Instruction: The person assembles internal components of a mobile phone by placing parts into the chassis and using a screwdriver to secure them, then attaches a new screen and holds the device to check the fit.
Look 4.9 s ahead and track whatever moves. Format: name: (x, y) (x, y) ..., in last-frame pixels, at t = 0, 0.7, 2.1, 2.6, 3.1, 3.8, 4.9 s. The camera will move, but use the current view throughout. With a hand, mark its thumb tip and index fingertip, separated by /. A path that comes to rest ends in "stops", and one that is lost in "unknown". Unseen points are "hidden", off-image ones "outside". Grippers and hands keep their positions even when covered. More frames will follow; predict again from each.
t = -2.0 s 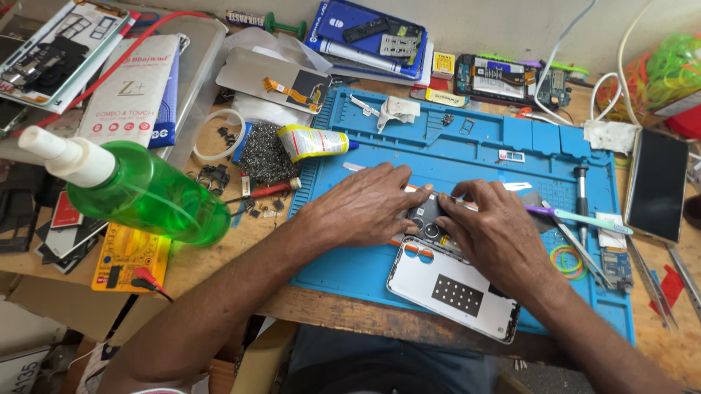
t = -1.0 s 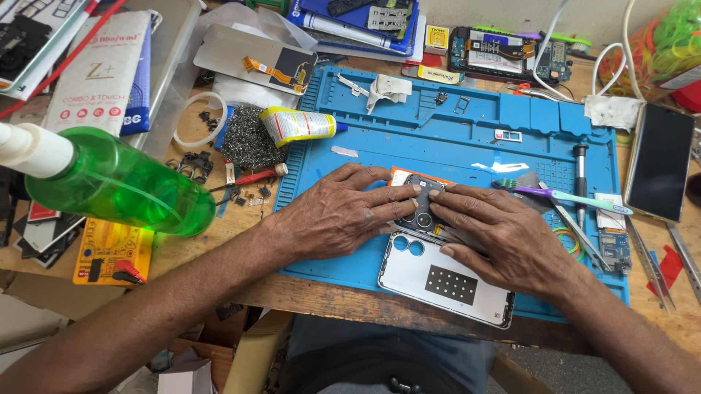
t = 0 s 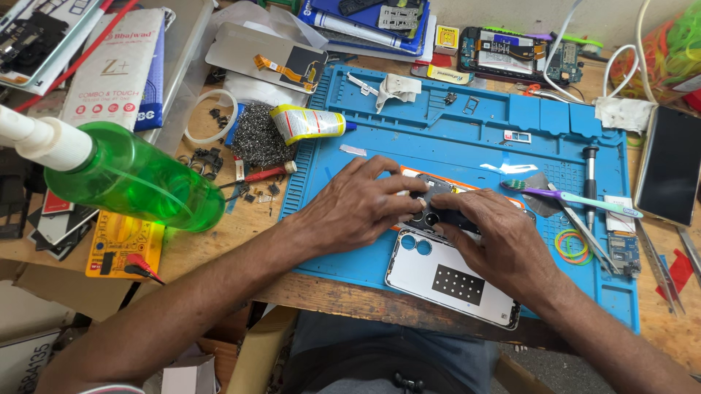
black and silver precision screwdriver: (590, 186) (590, 186) (590, 186) (590, 186) (638, 105) (596, 118) (493, 167)
small white SIM tray: (517, 137) (517, 137) (482, 155) (465, 159) stops
opened phone chassis with camera lenses: (451, 219) (461, 217) (469, 213) (471, 216) (469, 215) (469, 214) (462, 211)
left hand: (402, 228)/(421, 209) (414, 222)/(421, 207) (411, 222)/(435, 202) (413, 220)/(423, 205) (411, 223)/(421, 209) (413, 223)/(423, 207) (411, 219)/(411, 208)
right hand: (439, 233)/(438, 201) (469, 236)/(448, 202) (504, 166)/(508, 162) (581, 164)/(604, 167) (642, 101)/(651, 96) (591, 116)/(608, 107) (488, 176)/(501, 157)

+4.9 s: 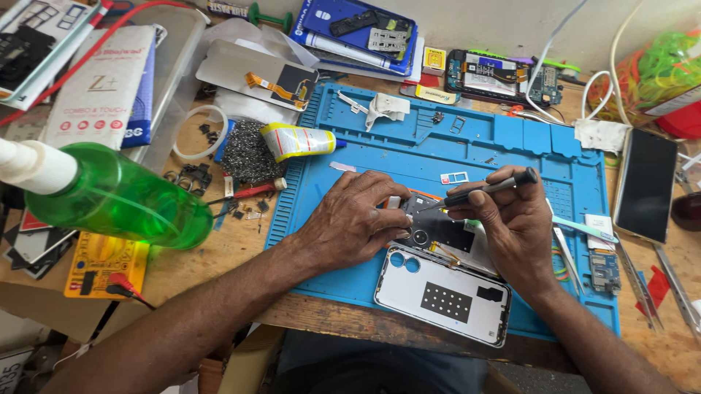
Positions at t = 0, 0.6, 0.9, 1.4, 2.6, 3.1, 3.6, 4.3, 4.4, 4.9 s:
black and silver precision screwdriver: (482, 192) (475, 193) (471, 196) (433, 195) (447, 186) (468, 188) (577, 140) (563, 159) (507, 189) (474, 205)
left hand: (402, 241)/(402, 230) (400, 241)/(401, 230) (402, 240)/(400, 229) (397, 245)/(405, 230) (400, 249)/(418, 200) (408, 248)/(426, 203) stops
right hand: (477, 199)/(489, 179) (470, 202)/(479, 184) (463, 205)/(474, 188) (424, 212)/(431, 161) (425, 204)/(437, 155) (455, 191)/(488, 148) (563, 137)/(620, 105) (538, 157)/(591, 121) (495, 185)/(532, 138) (463, 202)/(490, 158)

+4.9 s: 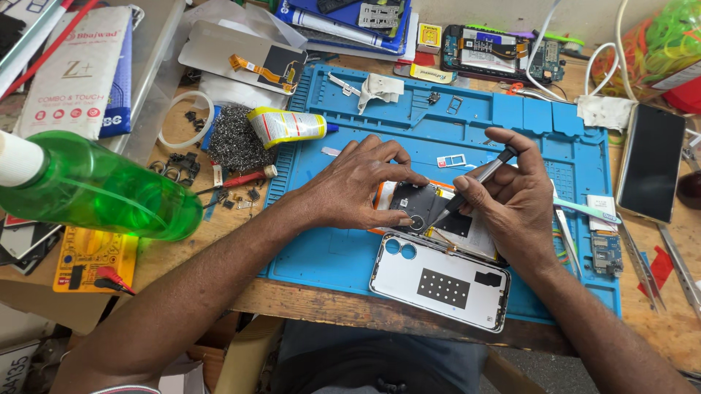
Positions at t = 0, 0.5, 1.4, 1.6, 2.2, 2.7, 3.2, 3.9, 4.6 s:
black and silver precision screwdriver: (473, 186) (471, 188) (433, 227) (440, 227) (458, 221) (438, 223) (533, 206) (606, 144) (560, 132)
left hand: (405, 230)/(423, 185) (406, 232)/(422, 187) (396, 220)/(409, 177) (391, 232)/(411, 177) (392, 229)/(412, 177) (390, 232)/(409, 176) (394, 231)/(425, 224) (398, 230)/(427, 216) (400, 226)/(421, 209)
right hand: (462, 183)/(490, 136) (459, 186)/(486, 140) (439, 248)/(442, 208) (433, 242)/(441, 200) (429, 232)/(445, 190) (427, 238)/(431, 195) (510, 208)/(588, 166) (585, 150)/(680, 94) (550, 127)/(604, 87)

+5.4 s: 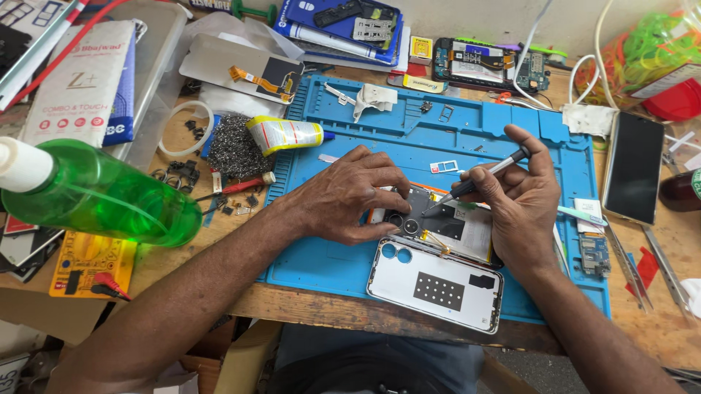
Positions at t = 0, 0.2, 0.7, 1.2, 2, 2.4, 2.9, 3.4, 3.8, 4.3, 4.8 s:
black and silver precision screwdriver: (478, 181) (478, 180) (475, 182) (456, 203) (450, 190) (453, 193) (558, 150) (541, 131) (532, 131) (518, 155) (474, 170)
left hand: (390, 234)/(400, 217) (392, 234)/(401, 216) (391, 233)/(400, 217) (383, 247)/(406, 188) (375, 233)/(404, 187) (374, 230)/(405, 188) (375, 230)/(404, 190) (375, 232)/(405, 190) (376, 232)/(404, 190) (377, 229)/(405, 187) (392, 188)/(396, 177)
right hand: (474, 171)/(505, 131) (476, 174)/(505, 133) (474, 175)/(503, 134) (451, 219)/(462, 175) (436, 208)/(447, 158) (439, 215)/(444, 169) (519, 157)/(576, 125) (533, 127)/(579, 89) (522, 129)/(563, 87) (505, 157)/(567, 114) (468, 173)/(516, 121)

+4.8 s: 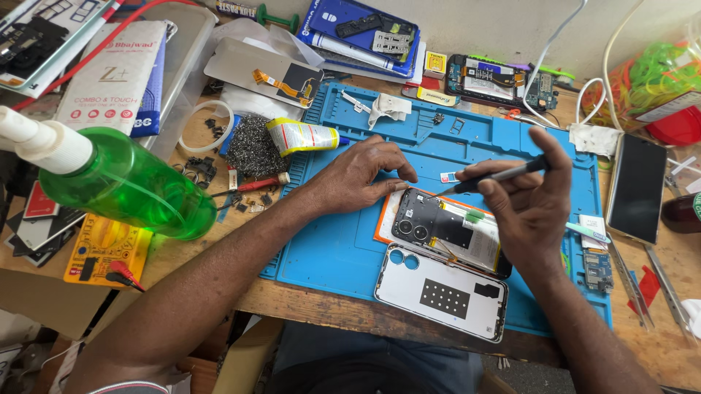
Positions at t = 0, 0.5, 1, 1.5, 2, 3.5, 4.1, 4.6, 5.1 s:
black and silver precision screwdriver: (490, 178) (497, 189) (499, 190) (494, 190) (478, 186) (472, 176) (472, 179) (467, 168) (465, 169)
left hand: (406, 193)/(411, 182) (402, 201)/(406, 189) (399, 208)/(402, 191) (400, 208)/(405, 191) (394, 246)/(413, 189) (395, 246)/(413, 187) (394, 249)/(412, 189) stops
right hand: (483, 181)/(533, 132) (486, 193)/(526, 154) (489, 195)/(524, 154) (486, 195)/(518, 153) (457, 196)/(484, 153) (461, 189)/(481, 138) (456, 188)/(491, 141) (457, 174)/(495, 128) (456, 175)/(493, 127)

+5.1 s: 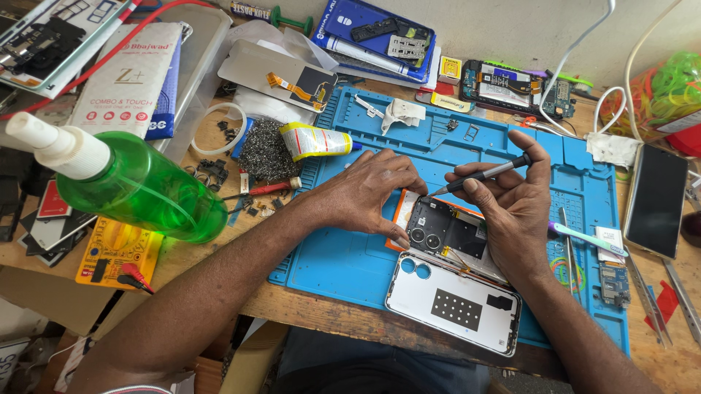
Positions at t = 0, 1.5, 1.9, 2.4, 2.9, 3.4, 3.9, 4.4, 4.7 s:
black and silver precision screwdriver: (480, 177) (448, 177) (448, 176) (445, 178) (456, 181) (584, 145) (577, 147) stops
right hand: (470, 183)/(509, 136) (436, 195)/(442, 147) (434, 190)/(448, 139) (436, 194)/(442, 142) (433, 199)/(444, 148) (569, 143)/(630, 97) (563, 146)/(619, 98) (570, 143)/(629, 105) (567, 139)/(629, 100)

